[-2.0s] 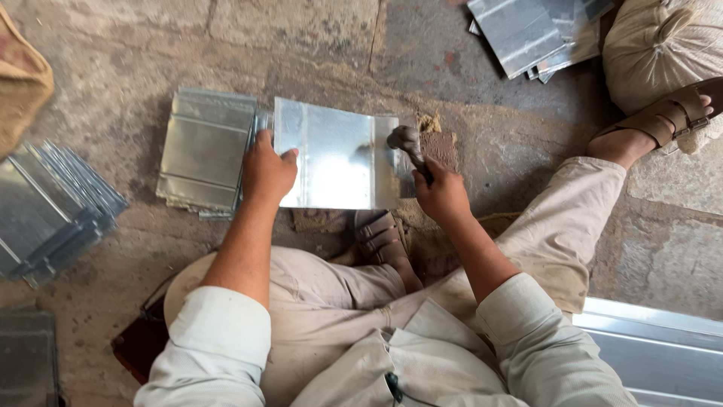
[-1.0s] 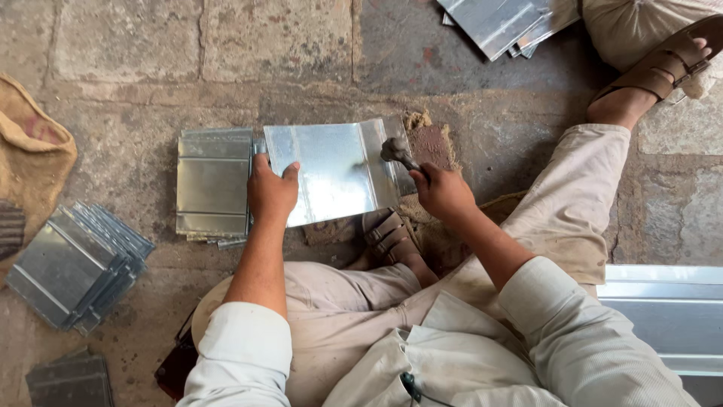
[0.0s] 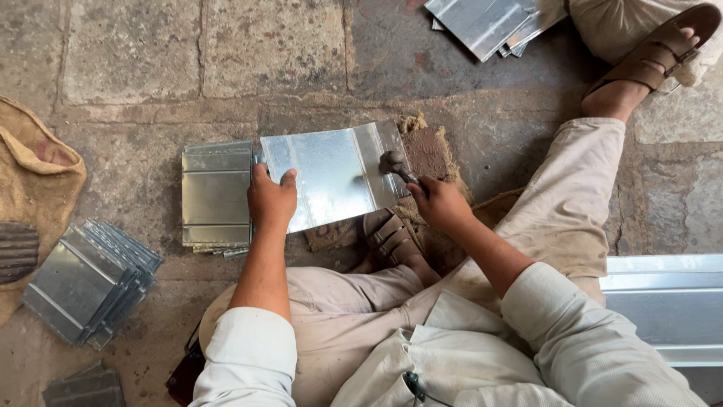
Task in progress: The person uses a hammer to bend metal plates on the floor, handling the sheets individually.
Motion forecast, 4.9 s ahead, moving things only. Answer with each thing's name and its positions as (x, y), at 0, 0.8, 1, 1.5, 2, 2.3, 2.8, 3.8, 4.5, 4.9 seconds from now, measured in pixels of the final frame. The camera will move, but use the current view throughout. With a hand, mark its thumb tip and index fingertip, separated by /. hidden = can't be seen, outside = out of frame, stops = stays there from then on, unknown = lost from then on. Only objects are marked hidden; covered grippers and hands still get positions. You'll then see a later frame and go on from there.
ball-peen hammer: (410, 179) (446, 154) (421, 183) (415, 192) (445, 199) (448, 199) (462, 199) (477, 182) (447, 140) (428, 113)
ribbed galvanized metal sheet: (330, 177) (327, 177) (327, 175) (322, 174) (324, 173) (349, 151) (362, 159) (361, 165) (351, 171) (349, 171)
left hand: (292, 172)/(267, 169) (289, 170)/(270, 170) (289, 172)/(268, 172) (287, 170)/(266, 169) (280, 175)/(271, 174) (308, 193)/(303, 187) (315, 209)/(287, 179) (322, 184)/(320, 182) (331, 165)/(301, 183) (330, 164)/(292, 179)
right hand: (407, 184)/(416, 188) (446, 170)/(445, 169) (417, 190)/(420, 189) (418, 202)/(421, 196) (450, 187)/(439, 204) (448, 185)/(438, 201) (463, 185)/(459, 199) (468, 178)/(471, 186) (562, 108)/(569, 100) (428, 134)/(437, 133)

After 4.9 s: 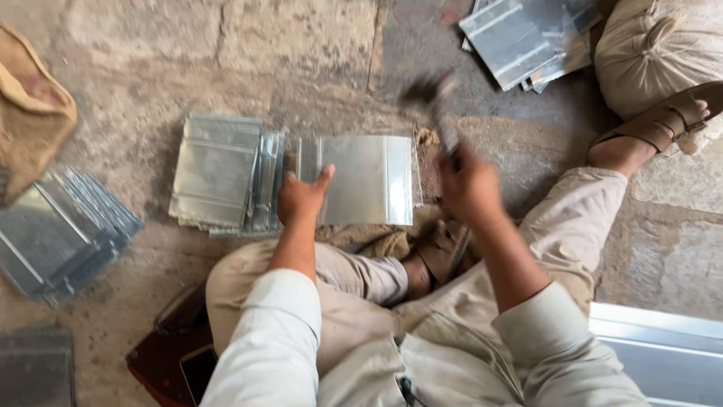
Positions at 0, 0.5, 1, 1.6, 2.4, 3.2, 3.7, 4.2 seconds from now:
ball-peen hammer: (450, 140) (492, 152) (675, 170) (699, 111) (700, 193) (538, 182) (719, 152) (525, 88)
right hand: (446, 161)/(454, 162) (460, 147)/(461, 144) (571, 137)/(576, 126) (594, 110)/(583, 111) (622, 156)/(612, 138) (460, 200)/(466, 189) (594, 144)/(611, 132) (511, 144)/(509, 139)

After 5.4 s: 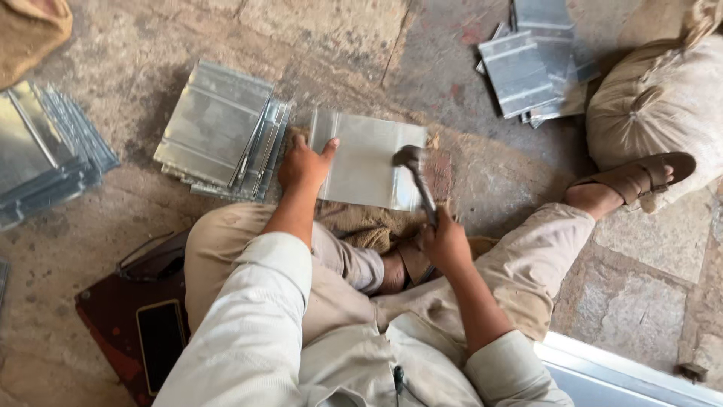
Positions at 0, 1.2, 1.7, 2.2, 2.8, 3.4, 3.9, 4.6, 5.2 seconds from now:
ball-peen hammer: (425, 192) (648, 289) (622, 218) (429, 191) (414, 206) (637, 321) (585, 193) (537, 183) (445, 194)
ribbed galvanized metal sheet: (366, 158) (362, 156) (362, 155) (365, 151) (358, 155) (361, 153) (359, 151) (354, 151) (350, 151)
right hand: (430, 222)/(438, 221) (516, 209)/(518, 210) (525, 215)/(517, 218) (433, 231)/(439, 226) (432, 240)/(433, 232) (614, 282)/(584, 249) (585, 227)/(552, 235) (534, 215)/(509, 207) (460, 216)/(438, 234)

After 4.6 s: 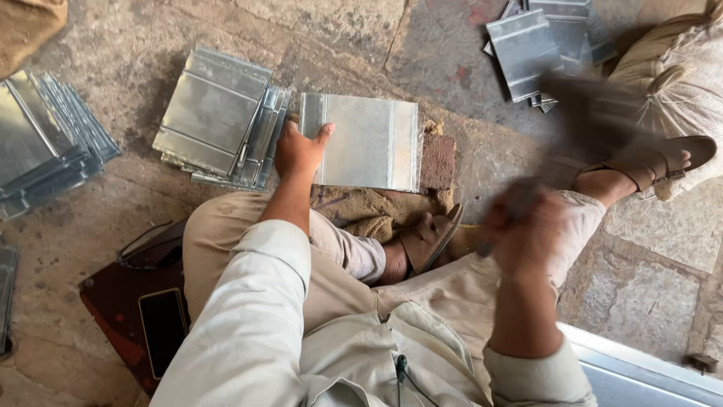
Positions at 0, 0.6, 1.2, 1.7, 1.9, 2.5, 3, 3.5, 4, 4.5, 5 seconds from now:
ball-peen hammer: (548, 175) (451, 186) (422, 209) (496, 183) (460, 201) (416, 182) (450, 199) (448, 219) (438, 226) (430, 229) (431, 235)
ribbed galvanized metal sheet: (358, 141) (354, 141) (355, 135) (357, 139) (358, 143) (357, 151) (353, 154) (370, 147) (370, 155) (373, 161) (515, 66)
left hand: (335, 128)/(294, 129) (330, 126)/(290, 128) (330, 126)/(288, 126) (331, 130)/(285, 119) (334, 131)/(287, 123) (333, 136)/(285, 123) (325, 138)/(302, 134) (341, 121)/(340, 126) (332, 129)/(332, 134) (352, 132)/(352, 136) (473, 118)/(453, 110)
right hand: (544, 209)/(518, 200) (467, 209)/(444, 227) (426, 224)/(423, 240) (491, 213)/(469, 220) (450, 206)/(440, 223) (425, 190)/(423, 209) (453, 199)/(438, 219) (454, 213)/(438, 231) (447, 211)/(433, 228) (441, 212)/(426, 228) (438, 216)/(429, 233)

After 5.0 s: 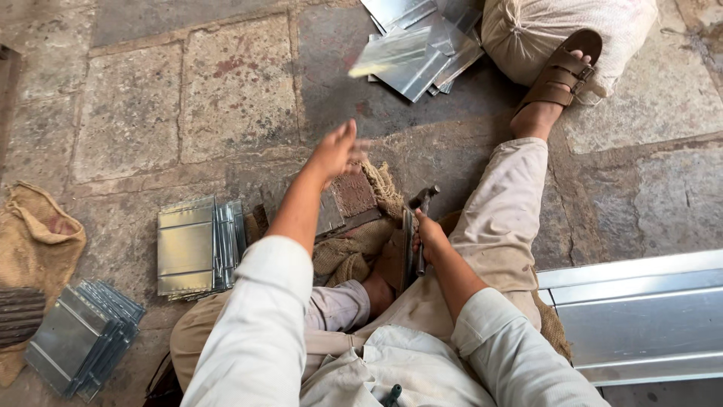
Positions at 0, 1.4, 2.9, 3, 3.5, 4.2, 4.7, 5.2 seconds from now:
ball-peen hammer: (421, 226) (436, 207) (443, 211) (437, 207) (470, 150) (361, 140) (355, 184) (474, 150)
ribbed galvanized metal sheet: (186, 248) (204, 217) (304, 206) (304, 206) (309, 218) (308, 210) stops
left hand: (349, 123)/(349, 122) (178, 252)/(202, 265) (247, 219)/(229, 203) (255, 214)/(228, 210) (284, 219)/(248, 202) (286, 209)/(252, 196) stops
right hand: (419, 206)/(418, 226) (420, 207)/(427, 218) (429, 206)/(433, 216) (426, 200)/(430, 212) (460, 187)/(443, 179) (379, 155)/(384, 181) (365, 191)/(368, 205) (441, 163)/(416, 155)

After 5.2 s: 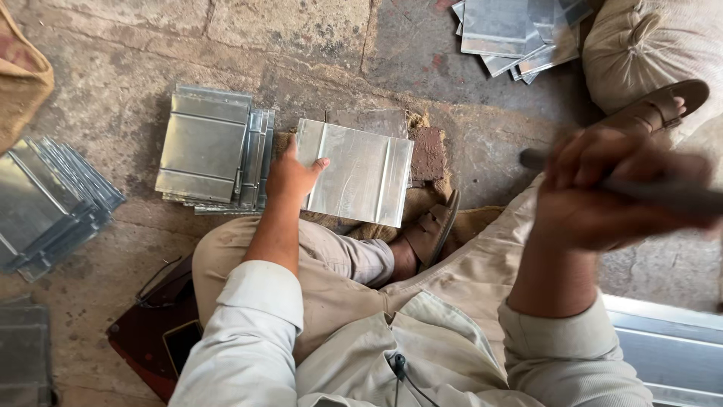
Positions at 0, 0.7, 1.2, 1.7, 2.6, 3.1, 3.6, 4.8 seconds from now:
ball-peen hammer: (667, 194) (646, 160) (449, 131) (414, 181) (447, 144) (431, 186) (624, 190) (448, 149)
ribbed galvanized metal sheet: (352, 172) (350, 177) (345, 176) (347, 172) (347, 166) (347, 160) (347, 161) (341, 159)
left hand: (329, 163)/(289, 135) (326, 165)/(286, 138) (321, 161)/(280, 135) (324, 160)/(284, 135) (324, 156)/(281, 137) (321, 151)/(284, 143) (319, 151)/(285, 146) (300, 144)/(276, 145)
right hand: (612, 191)/(573, 171) (613, 184)/(570, 174) (461, 157)/(451, 177) (427, 194)/(425, 196) (460, 173)/(454, 192) (440, 202)/(435, 200) (597, 194)/(574, 190) (462, 188)/(457, 199)

